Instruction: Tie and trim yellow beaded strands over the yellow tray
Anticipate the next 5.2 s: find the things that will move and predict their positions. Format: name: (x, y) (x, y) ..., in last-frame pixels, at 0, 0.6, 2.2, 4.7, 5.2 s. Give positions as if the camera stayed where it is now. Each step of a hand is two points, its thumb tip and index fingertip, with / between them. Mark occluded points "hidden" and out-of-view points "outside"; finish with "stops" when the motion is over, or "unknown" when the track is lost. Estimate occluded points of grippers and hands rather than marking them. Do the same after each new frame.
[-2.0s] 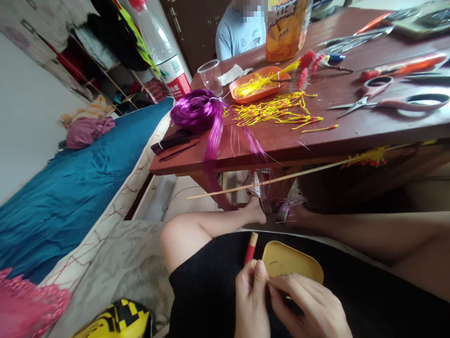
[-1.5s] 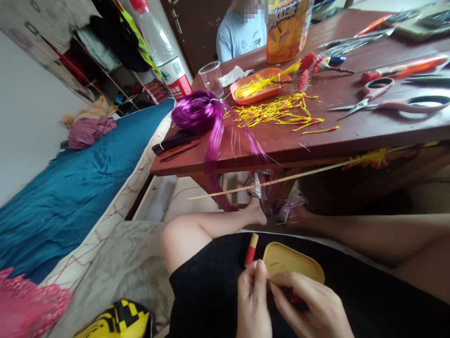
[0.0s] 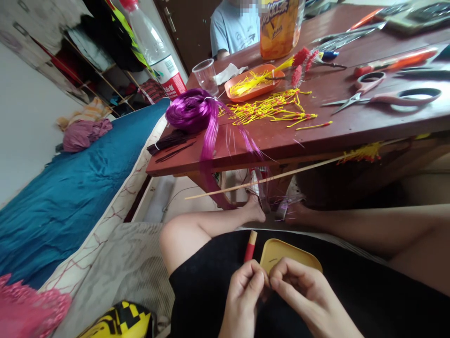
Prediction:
thin dark wire strand with yellow tip: (269, 278) (269, 278) (268, 277) (264, 289) (264, 291)
left hand: (263, 270)/(264, 290) (265, 272)/(265, 292) (266, 274)/(266, 296) (259, 279)/(259, 299) (266, 285)/(261, 308)

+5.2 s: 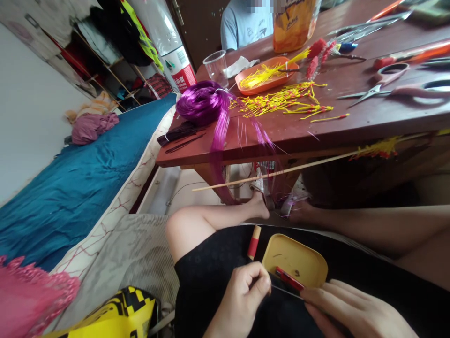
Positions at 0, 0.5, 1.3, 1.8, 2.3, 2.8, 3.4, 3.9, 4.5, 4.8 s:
green-handled needle tool: hidden (313, 298) (290, 269) hidden hidden hidden hidden (290, 275) stops
thin dark wire strand with yellow tip: (269, 280) (269, 280) (273, 267) (278, 270) (278, 273) (278, 274) (280, 275) (276, 270) (277, 271) (284, 284)
left hand: (271, 274)/(266, 296) (269, 271)/(264, 293) (267, 259)/(268, 279) (278, 268)/(276, 292) (270, 264)/(275, 287) (274, 264)/(274, 288) (279, 273)/(276, 294) (274, 266)/(275, 289) (277, 273)/(279, 288) (280, 281)/(282, 294)

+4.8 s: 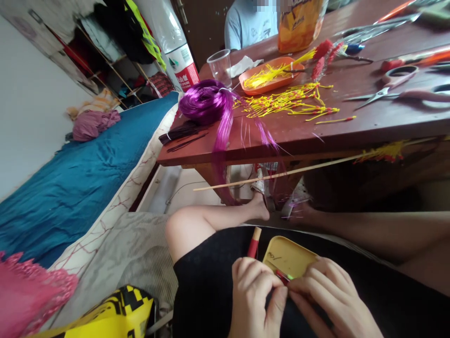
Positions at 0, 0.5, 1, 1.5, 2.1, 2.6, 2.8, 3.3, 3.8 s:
red lighter: (282, 277) (282, 277) (282, 277) (282, 277) (282, 277) (281, 276) (284, 276) (295, 276) (291, 273)
thin dark wire strand with yellow tip: (287, 287) (288, 290) (289, 290) (289, 293) (286, 291) (281, 285) (279, 282) (273, 276) (274, 273)
left hand: (282, 285)/(284, 297) (282, 289)/(283, 300) (284, 290)/(283, 302) (285, 291)/(285, 302) (282, 289)/(283, 301) (263, 276)/(272, 289) (263, 277)/(272, 294) (250, 276)/(255, 313) (246, 265)/(253, 305)
right hand: (298, 290)/(296, 294) (297, 296)/(295, 295) (299, 297)/(298, 297) (298, 298)/(297, 299) (304, 303)/(304, 293) (294, 276)/(286, 280) (292, 280)/(284, 283) (295, 259)/(295, 294) (288, 256)/(297, 292)

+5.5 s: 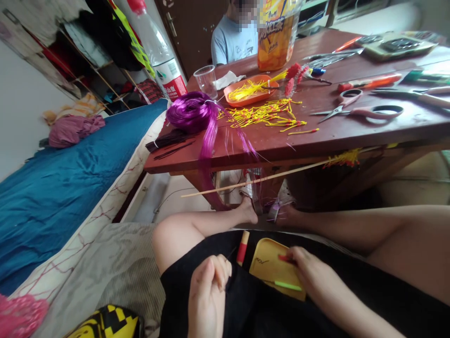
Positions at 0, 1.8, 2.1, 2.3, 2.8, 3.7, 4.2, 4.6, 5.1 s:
red lighter: (285, 258) (293, 287) stops
thin dark wire strand with yellow tip: (231, 258) hidden (260, 251) (281, 263) (290, 270) (286, 258) (291, 260) (291, 259) (284, 260)
left hand: (211, 259)/(221, 293) (228, 244)/(238, 278) (242, 244)/(253, 268) (270, 261)/(275, 264) (292, 282)/(290, 291) (292, 275)/(288, 288) (290, 276)/(289, 289) (292, 280)/(290, 286) (285, 277)/(284, 280)
right hand: (296, 260)/(289, 262) (287, 254)/(288, 272) (278, 268)/(271, 276) (306, 263)/(297, 269) (325, 275)/(302, 278) (314, 263)/(306, 266) (285, 270)/(290, 288) (291, 266)/(291, 277) (300, 302)/(275, 282)

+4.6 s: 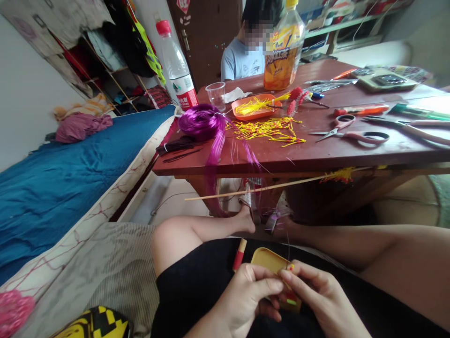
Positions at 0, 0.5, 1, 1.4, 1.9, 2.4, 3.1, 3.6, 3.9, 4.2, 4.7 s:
thin dark wire strand with yellow tip: (288, 266) (281, 266) (292, 297) (279, 285) (275, 266) (268, 248) (270, 249) (278, 257) (279, 252) (275, 255) (275, 250)
left hand: (288, 286)/(285, 293) (281, 282)/(280, 286) (281, 311)/(289, 308) (280, 291)/(280, 293) (272, 275)/(279, 290) (272, 267)/(282, 280) (274, 263)/(278, 273) (271, 265)/(284, 274) (273, 268)/(283, 278) (274, 259)/(273, 268) (269, 263)/(281, 271)
right hand: (287, 272)/(286, 283) (294, 308)/(272, 287) unknown

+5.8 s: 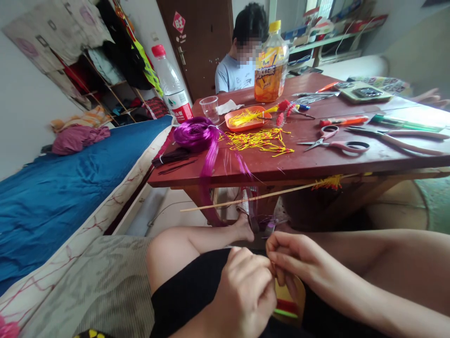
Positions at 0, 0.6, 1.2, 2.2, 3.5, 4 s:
left hand: (268, 278)/(276, 290) (268, 283)/(280, 293) (277, 282)/(277, 288) (269, 287)/(284, 299) (260, 269)/(273, 280) (259, 280)/(266, 274)
right hand: (268, 258)/(274, 268) (262, 257)/(273, 270) (289, 280)/(279, 295) (261, 255)/(272, 271) (278, 264)/(271, 277) (271, 278)/(281, 290)

